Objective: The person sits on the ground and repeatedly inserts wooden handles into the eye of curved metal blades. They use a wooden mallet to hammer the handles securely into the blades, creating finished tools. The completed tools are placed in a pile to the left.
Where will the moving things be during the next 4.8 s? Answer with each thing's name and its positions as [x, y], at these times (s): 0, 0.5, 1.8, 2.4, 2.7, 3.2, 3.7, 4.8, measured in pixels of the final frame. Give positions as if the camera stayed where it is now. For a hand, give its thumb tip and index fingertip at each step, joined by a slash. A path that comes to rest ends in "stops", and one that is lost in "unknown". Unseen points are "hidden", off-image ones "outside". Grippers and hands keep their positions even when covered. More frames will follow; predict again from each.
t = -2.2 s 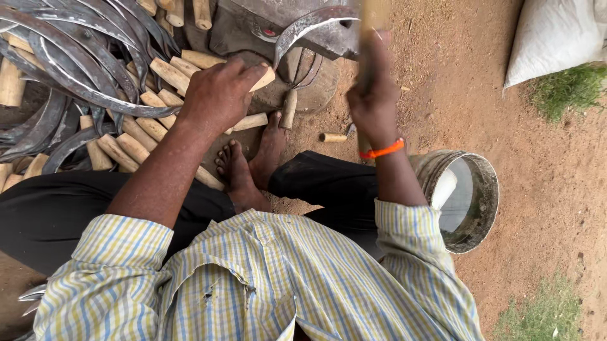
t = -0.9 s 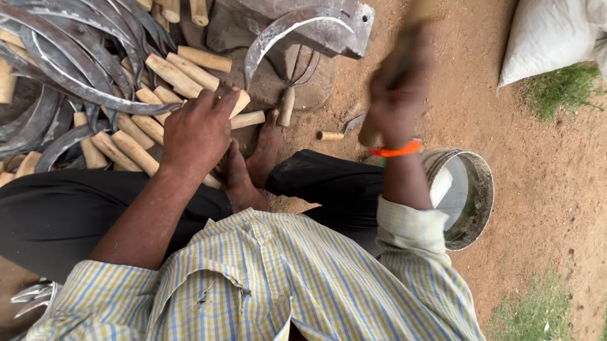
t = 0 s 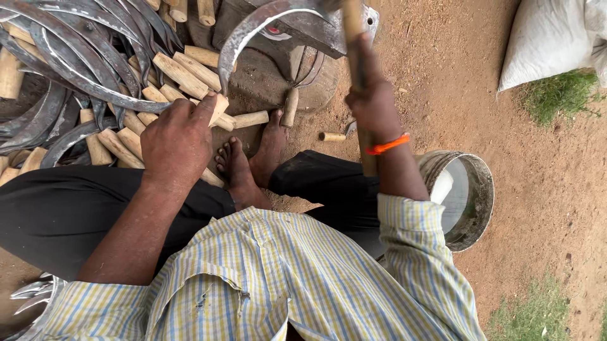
curved sickle with wooden handle: [230, 50] [222, 51] [288, 24] [294, 11] [292, 16] [291, 23] [290, 30] [283, 45]
wooden-handled hammer: [358, 62] [364, 69] [333, 62] [361, 61] [395, 51] [347, 55] [346, 56] [414, 56]
left hand: [202, 124]/[207, 97] [197, 127]/[202, 98] [275, 50]/[276, 43] [277, 39]/[269, 18] [277, 43]/[272, 22] [271, 53]/[266, 32] [267, 59]/[261, 38] [250, 74]/[247, 54]
right hand: [357, 96]/[377, 28] [354, 104]/[372, 45] [343, 100]/[348, 31] [353, 101]/[368, 38] [373, 78]/[420, 49] [348, 84]/[379, 28] [342, 90]/[357, 22] [385, 88]/[435, 43]

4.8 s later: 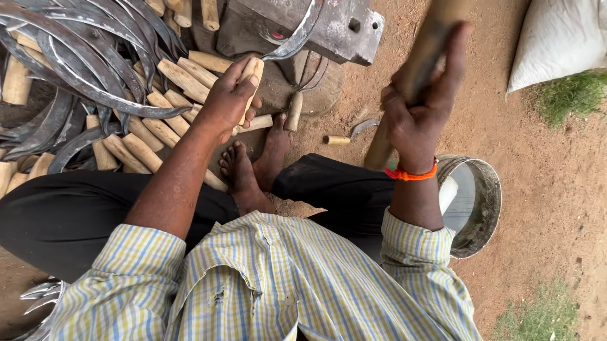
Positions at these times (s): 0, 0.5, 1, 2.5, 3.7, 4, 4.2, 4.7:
curved sickle with wooden handle: [287, 49] [286, 56] [284, 58] [272, 84] [279, 94] [289, 73] [275, 35] [262, 37]
wooden-handled hammer: [422, 62] [407, 61] [396, 57] [369, 58] [360, 56] [363, 71] [363, 80] [353, 80]
left hand: [254, 79]/[252, 58] [249, 85]/[248, 66] [244, 87]/[245, 69] [218, 109]/[224, 92] [229, 119]/[236, 110] [250, 105]/[248, 89] [257, 109]/[250, 72] [239, 112]/[236, 78]
right hand: [391, 94]/[443, 50] [378, 96]/[422, 52] [366, 91]/[402, 46] [357, 88]/[377, 31] [366, 92]/[366, 33] [361, 109]/[374, 52] [353, 122]/[376, 70] [345, 122]/[366, 70]

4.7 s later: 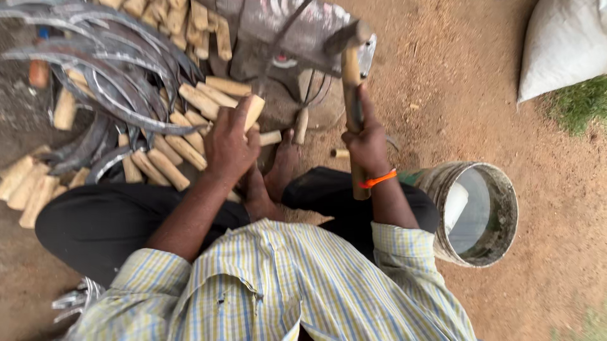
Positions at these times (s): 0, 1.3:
curved sickle with wooden handle: [267, 63] [263, 29]
wooden-handled hammer: [352, 95] [338, 80]
left hand: [249, 129]/[246, 99] [264, 108]/[251, 76]
right hand: [348, 134]/[363, 85] [336, 121]/[349, 73]

